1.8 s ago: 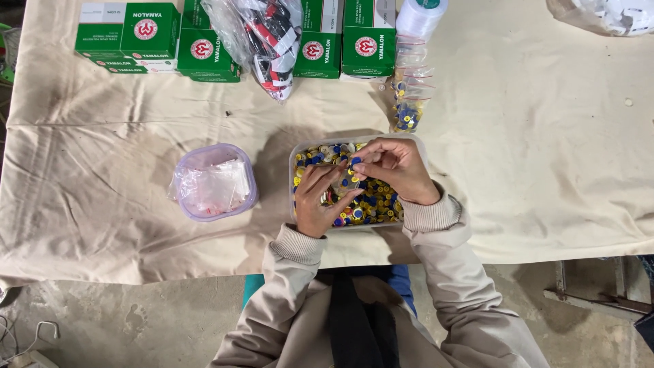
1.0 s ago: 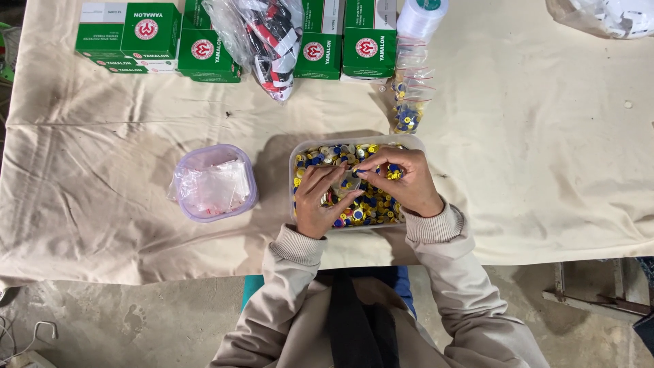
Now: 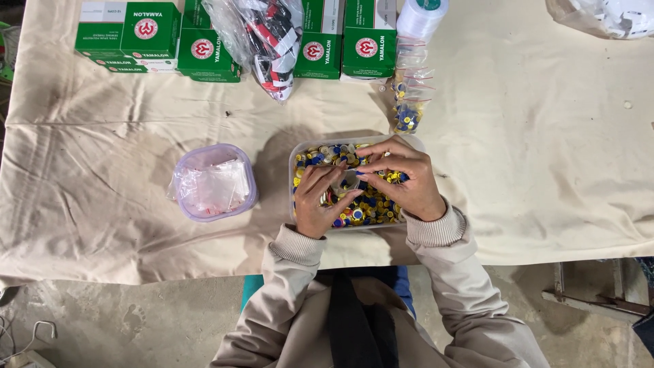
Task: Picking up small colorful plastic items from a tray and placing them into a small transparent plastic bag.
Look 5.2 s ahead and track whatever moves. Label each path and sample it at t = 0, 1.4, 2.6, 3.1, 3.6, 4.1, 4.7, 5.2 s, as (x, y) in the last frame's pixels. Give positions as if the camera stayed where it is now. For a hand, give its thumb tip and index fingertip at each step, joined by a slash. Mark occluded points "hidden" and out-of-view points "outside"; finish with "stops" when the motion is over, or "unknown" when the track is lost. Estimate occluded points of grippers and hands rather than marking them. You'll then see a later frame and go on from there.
white and yellow plastic button: hidden hidden hidden hidden (374, 170) (364, 171) (361, 178) (353, 173)
right hand: (359, 171)/(357, 168) (375, 168)/(373, 162) (362, 173)/(365, 165) (384, 184)/(385, 176) (376, 175)/(373, 167) (364, 177)/(362, 162) (362, 181)/(357, 167) (354, 178)/(349, 163)

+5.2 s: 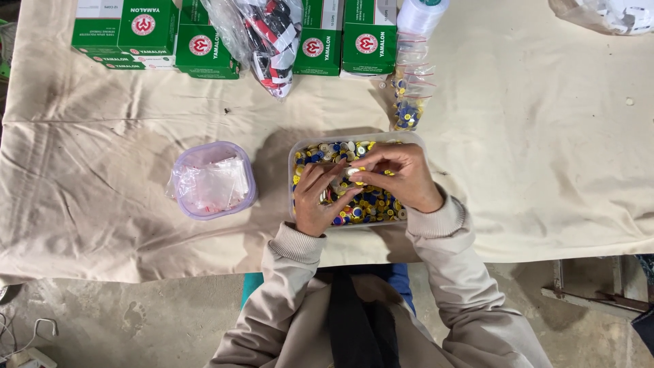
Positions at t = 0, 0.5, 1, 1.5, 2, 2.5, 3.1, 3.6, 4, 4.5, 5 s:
right hand: (354, 176)/(349, 162) (346, 171)/(347, 161) (351, 177)/(354, 170) (362, 168)/(359, 151) (380, 186)/(384, 177) (370, 180)/(371, 176) (361, 177)/(355, 165) (355, 175)/(351, 163) (356, 176)/(351, 166) (350, 172)/(344, 162) (356, 175)/(349, 164)

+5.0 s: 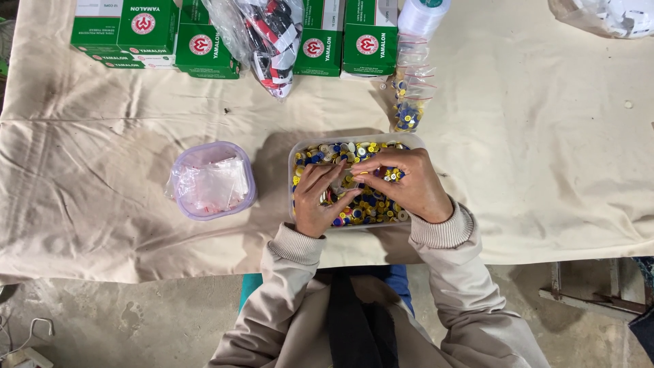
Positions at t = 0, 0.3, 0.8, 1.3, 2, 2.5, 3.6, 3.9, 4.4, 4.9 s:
pale plastic button: hidden hidden hidden (378, 181) (357, 172) (354, 176) hidden hidden hidden hidden
right hand: (357, 176)/(349, 165) (350, 181)/(348, 165) (374, 197)/(383, 189) (376, 186)/(373, 178) (354, 177)/(350, 165) (352, 171)/(345, 168) (371, 170)/(370, 169) (370, 166)/(369, 160) (356, 181)/(355, 171) (368, 149)/(365, 142)

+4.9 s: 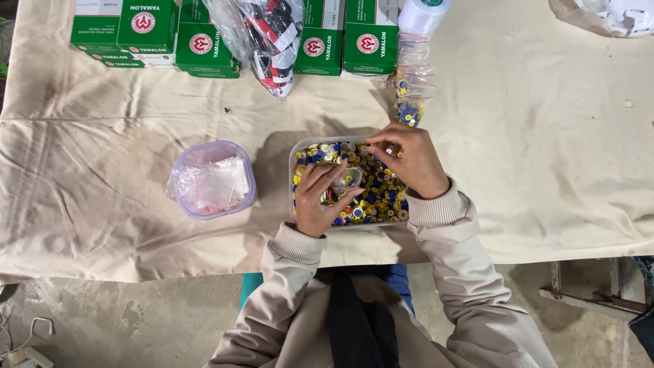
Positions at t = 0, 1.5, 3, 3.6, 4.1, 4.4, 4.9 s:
small clear zip bag: (347, 180) (347, 182) (349, 181) (365, 181) (375, 141) (375, 146) (385, 110)
left hand: (358, 186)/(345, 162) (360, 187)/(346, 166) (360, 189)/(347, 161) (361, 201)/(364, 166) (391, 170)/(392, 125) (385, 138)/(384, 138) (393, 97)/(370, 62)
right hand: (369, 148)/(366, 141) (363, 170)/(360, 163) (369, 176)/(369, 170) (366, 160)/(357, 162) (389, 134)/(388, 127) (391, 128)/(390, 124) (404, 129)/(403, 103)

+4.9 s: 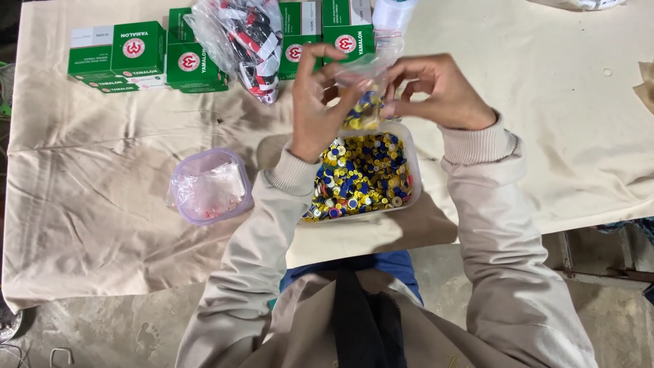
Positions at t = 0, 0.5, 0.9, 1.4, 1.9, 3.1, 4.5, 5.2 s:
small clear zip bag: (362, 98) (404, 109) (395, 115) (397, 115) (395, 110) stops
small clear zip bag: hidden hidden hidden hidden hidden (336, 140) (343, 137) (358, 143)
left hand: (367, 85)/(342, 54) (369, 218)/(369, 207) (370, 213)/(364, 218) (297, 192)/(292, 180) (213, 198)/(194, 179) (345, 155)/(333, 144) (358, 166)/(361, 164) (372, 170)/(369, 139)
right hand: (381, 113)/(377, 90) (412, 123)/(414, 111) (404, 126)/(407, 115) (399, 130)/(412, 108) (372, 123)/(418, 73) (339, 175)/(343, 151) (365, 150)/(362, 145) (361, 155)/(361, 153)

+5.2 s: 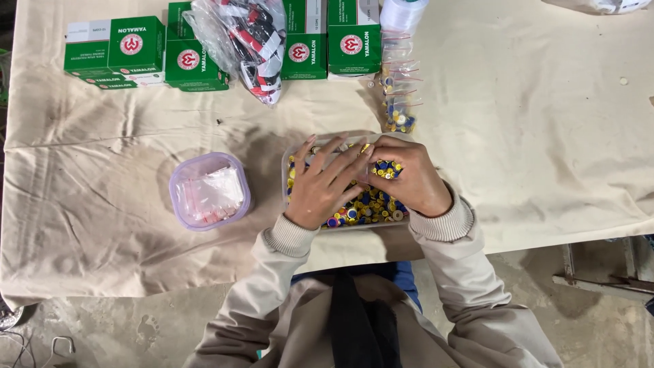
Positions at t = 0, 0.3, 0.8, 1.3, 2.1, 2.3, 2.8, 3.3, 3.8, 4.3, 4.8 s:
small clear zip bag: (358, 153) (355, 158) (343, 152) (344, 163) (356, 171) (355, 172) (354, 172) (350, 170) (349, 169) (348, 170) (352, 172)
left hand: (372, 181)/(370, 149) (356, 162)/(362, 146) (345, 158)/(337, 140) (354, 171)/(334, 146) (368, 180)/(351, 151) (368, 181)/(351, 151) (368, 180)/(350, 152) (362, 180)/(344, 151) (360, 178)/(342, 150) (359, 180)/(342, 152) (364, 184)/(348, 156)
right hand: (360, 167)/(361, 165) (351, 162)/(362, 159) (370, 160)/(367, 140) (363, 199)/(362, 196) (366, 164)/(367, 155) (364, 165)/(364, 155) (362, 168)/(364, 159) (373, 162)/(370, 149) (386, 196)/(388, 190) (376, 181)/(375, 177) (368, 160)/(369, 147)

